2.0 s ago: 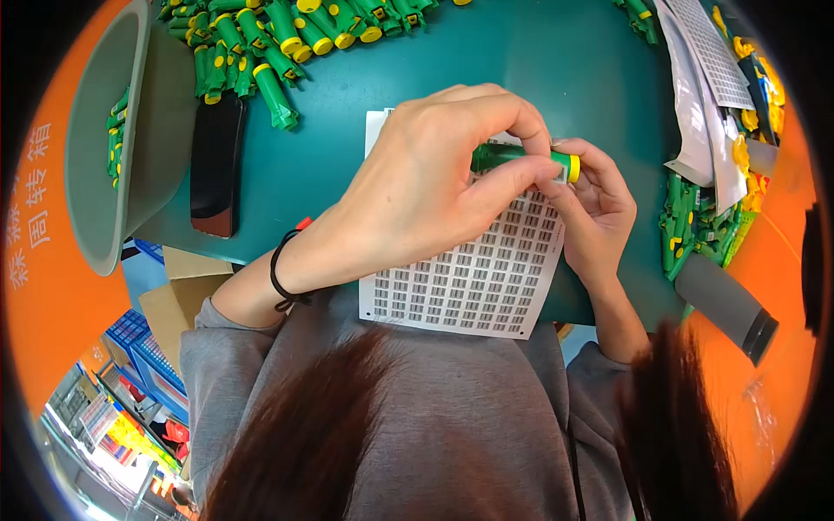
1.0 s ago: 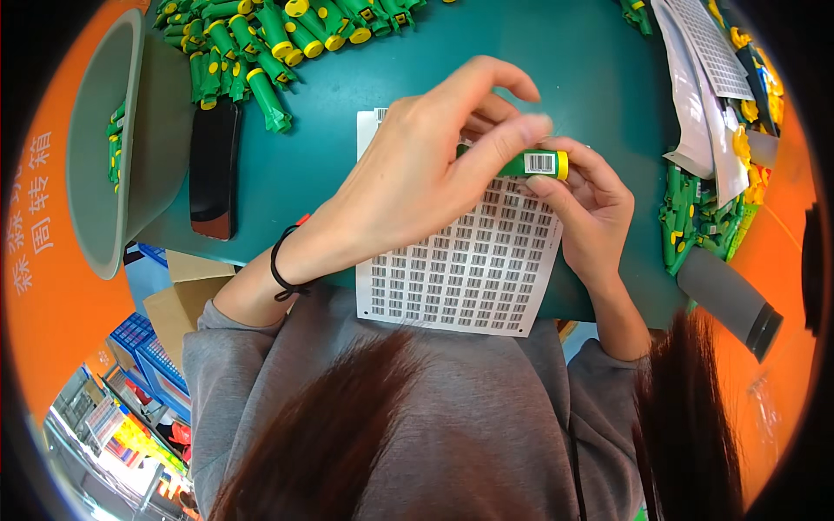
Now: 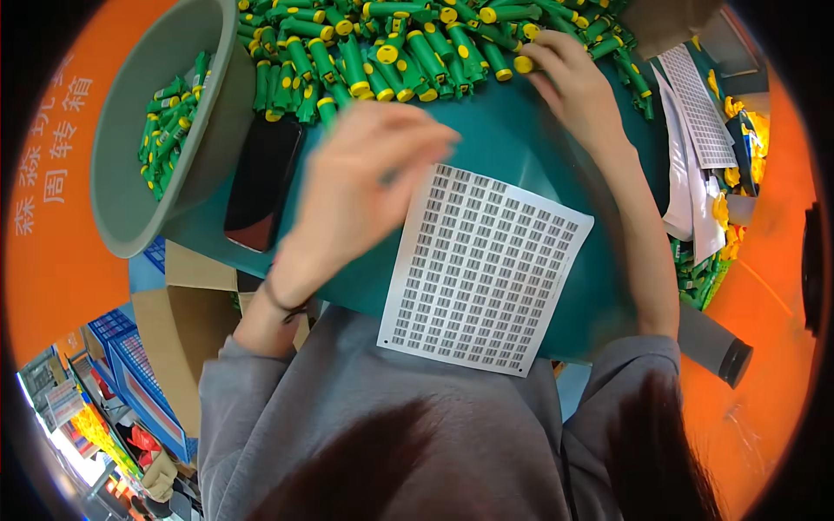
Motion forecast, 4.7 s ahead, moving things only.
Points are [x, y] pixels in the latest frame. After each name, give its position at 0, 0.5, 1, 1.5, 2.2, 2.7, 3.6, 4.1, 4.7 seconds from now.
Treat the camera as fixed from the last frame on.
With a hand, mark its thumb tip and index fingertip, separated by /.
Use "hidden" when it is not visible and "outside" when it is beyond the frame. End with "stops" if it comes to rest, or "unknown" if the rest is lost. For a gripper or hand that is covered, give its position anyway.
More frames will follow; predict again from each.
green toy tube with yellow cap: [528, 55] [549, 184] [541, 214] [540, 224] [417, 137] hidden hidden hidden hidden
green toy tube with yellow cap: hidden hidden hidden hidden hidden [509, 58] [525, 189] [519, 217] [521, 220]
small barcode sticker: hidden hidden hidden hidden hidden hidden [474, 184] [540, 227] [543, 229]
left hand: [430, 153]/[440, 139] [471, 192]/[481, 184] [528, 212]/[529, 200] [532, 218]/[531, 206] [395, 132]/[417, 135] [453, 177]/[460, 163] [457, 185]/[462, 173] [524, 221]/[522, 208] [521, 222]/[520, 209]
right hand: [536, 71]/[527, 48] [566, 207]/[570, 178] [544, 233]/[556, 195] [539, 246]/[549, 205] [534, 196]/[539, 154] [515, 71]/[529, 56] [543, 215]/[551, 184] [534, 242]/[544, 205] [534, 247]/[545, 208]

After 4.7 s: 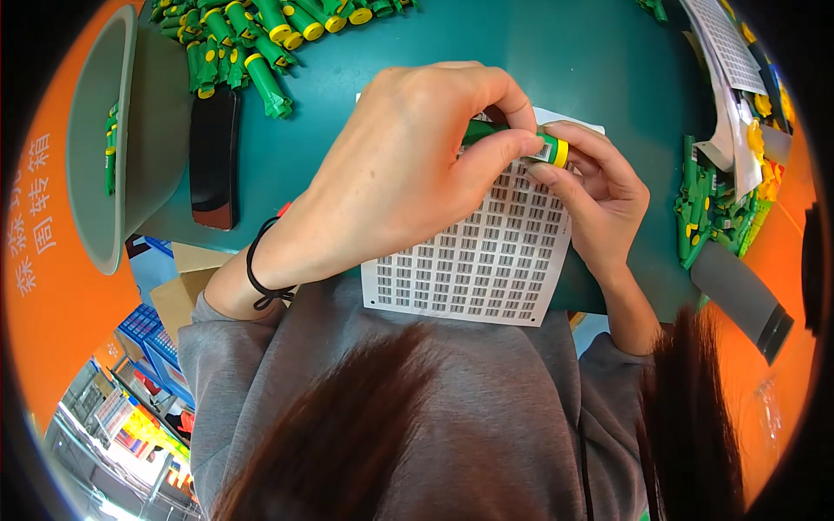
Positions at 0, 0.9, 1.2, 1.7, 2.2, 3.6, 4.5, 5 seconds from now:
barcode sticker sheet: [469, 227] [469, 227] [469, 227] [469, 227] [463, 209] [451, 207] [459, 220] [459, 220]
green toy tube with yellow cap: [513, 141] [532, 154] [525, 139] [545, 206] [69, 167] hidden hidden hidden
green toy tube with yellow cap: hidden hidden hidden hidden hidden [538, 26] [520, 136] [528, 141]
small barcode sticker: hidden hidden hidden hidden hidden [367, 99] [552, 144] [562, 150]
left hand: [510, 143]/[508, 127] [529, 143]/[551, 145] [518, 120]/[538, 159] [551, 231]/[565, 205] [74, 147]/[61, 138] [360, 113]/[344, 95] [522, 134]/[520, 118] [532, 143]/[529, 124]
right hand: [537, 176]/[545, 125] [633, 109]/[552, 82] [551, 169]/[558, 109] [646, 103]/[519, 40] [544, 118]/[533, 84] [558, 15]/[564, 4] [541, 173]/[562, 118] [544, 175]/[569, 124]

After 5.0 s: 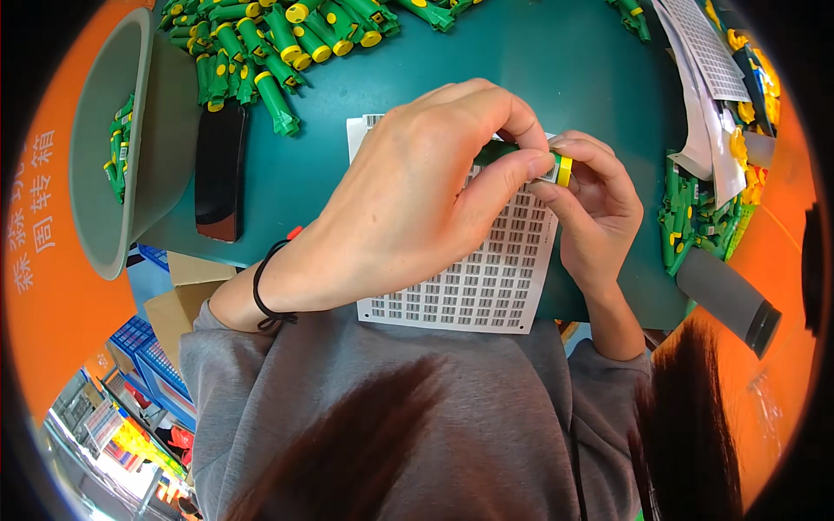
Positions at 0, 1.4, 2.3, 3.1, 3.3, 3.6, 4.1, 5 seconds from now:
green toy tube with yellow cap: outside outside outside outside outside outside [454, 98] [521, 160]
small barcode sticker: hidden hidden hidden [396, 117] [392, 122] [386, 130] [438, 139] [547, 170]
left hand: [522, 163]/[520, 146] [526, 159]/[524, 145] [527, 150]/[526, 190] [198, 99]/[184, 79] [375, 133]/[372, 117] [367, 134]/[357, 124] [435, 125]/[399, 26] [528, 167]/[528, 154]
right hand: [533, 192]/[556, 145] [535, 196]/[561, 145] [523, 205]/[542, 149] [481, 121]/[477, 103] [467, 127]/[463, 116] [487, 57]/[478, 40] [505, 125]/[503, 89] [530, 189]/[549, 139]

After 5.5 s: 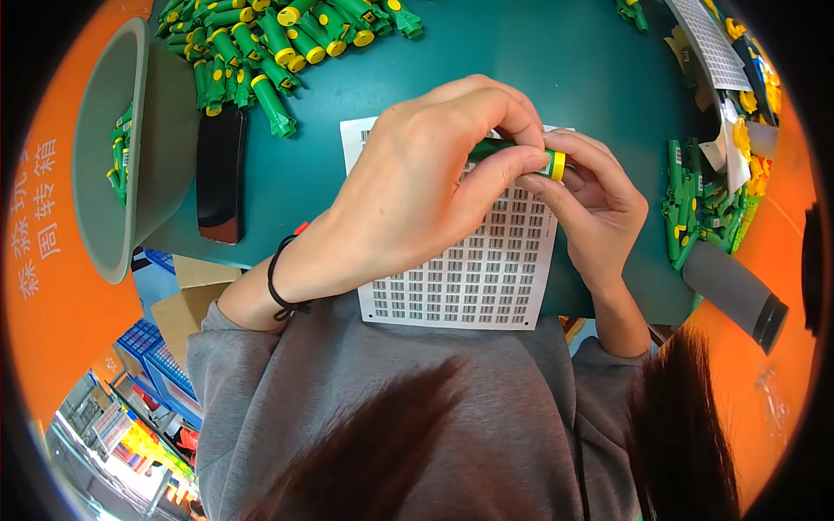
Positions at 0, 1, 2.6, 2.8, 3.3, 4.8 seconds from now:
barcode sticker sheet: [456, 234] [448, 225] [448, 240] [461, 237] [454, 230] [433, 207]
left hand: [521, 160]/[526, 141] [342, 151]/[321, 121] [365, 175]/[360, 151] [367, 175]/[369, 134] [369, 149]/[376, 104] [390, 132]/[396, 95]
right hand: [526, 188]/[541, 135] [557, 169]/[574, 130] [548, 154]/[543, 147] [551, 143]/[544, 133] [551, 136]/[541, 126] [443, 116]/[441, 93]

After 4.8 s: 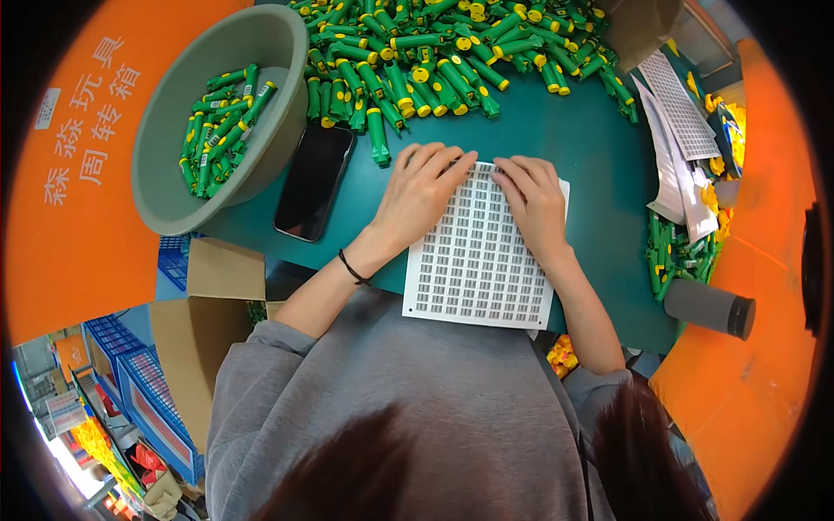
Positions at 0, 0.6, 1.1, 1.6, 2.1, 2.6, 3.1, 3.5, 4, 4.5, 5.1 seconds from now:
green toy tube with yellow cap: [547, 76] [547, 76] [547, 76] [547, 76] [547, 76] [547, 76] [547, 76] [549, 79] [578, 139] [585, 167] [570, 173]
left hand: [460, 183]/[473, 156] [461, 175]/[476, 156] [461, 174]/[478, 152] [450, 185]/[470, 153] [451, 199]/[474, 168] [444, 183]/[471, 157] [537, 200]/[544, 190] [532, 206]/[544, 196] [529, 201]/[539, 192] [530, 203]/[539, 194] [539, 200]/[544, 189]
right hand: [499, 178]/[501, 162] [495, 168]/[499, 155] [500, 164]/[497, 151] [497, 188]/[496, 155] [506, 201]/[505, 167] [560, 196]/[563, 172] [560, 202]/[556, 192] [559, 83]/[569, 85] [593, 165]/[585, 146] [594, 188]/[591, 171] [582, 191]/[588, 172]

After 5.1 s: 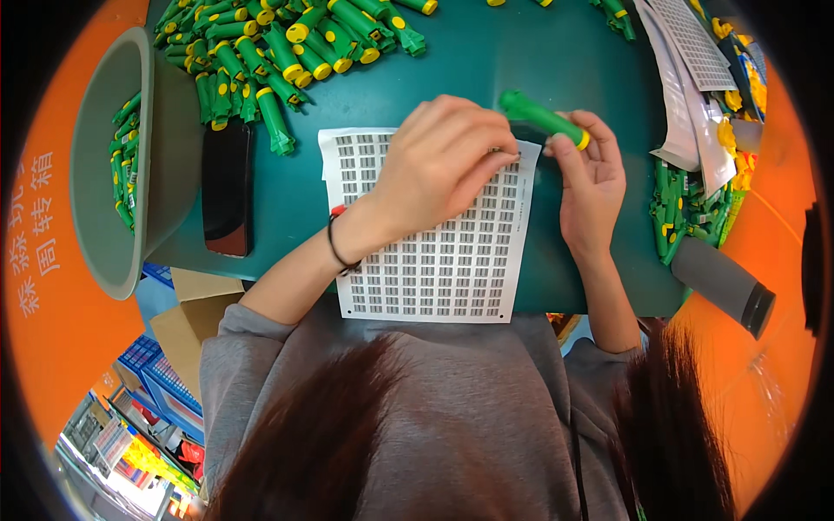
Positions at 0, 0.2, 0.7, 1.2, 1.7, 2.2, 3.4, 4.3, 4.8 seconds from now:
green toy tube with yellow cap: [543, 120] [513, 142] [492, 165] [495, 170] [495, 172] [491, 175] [495, 183] hidden hidden
small barcode sticker: [513, 155] [523, 143] [522, 170] [524, 176] [526, 175] [521, 180] hidden hidden hidden
left hand: [500, 158]/[505, 145] [493, 142]/[491, 126] [497, 166]/[496, 155] [504, 168]/[500, 156] [500, 170]/[496, 159] [498, 173]/[498, 163] [529, 176]/[504, 212] [120, 126]/[106, 110] [473, 158]/[480, 147]
right hand: [565, 139]/[573, 111] [530, 167]/[542, 128] [514, 188]/[523, 143] [514, 193]/[523, 147] [513, 193]/[521, 147] [513, 192]/[520, 146] [508, 200]/[518, 148] [530, 150]/[530, 139] [526, 162]/[529, 156]

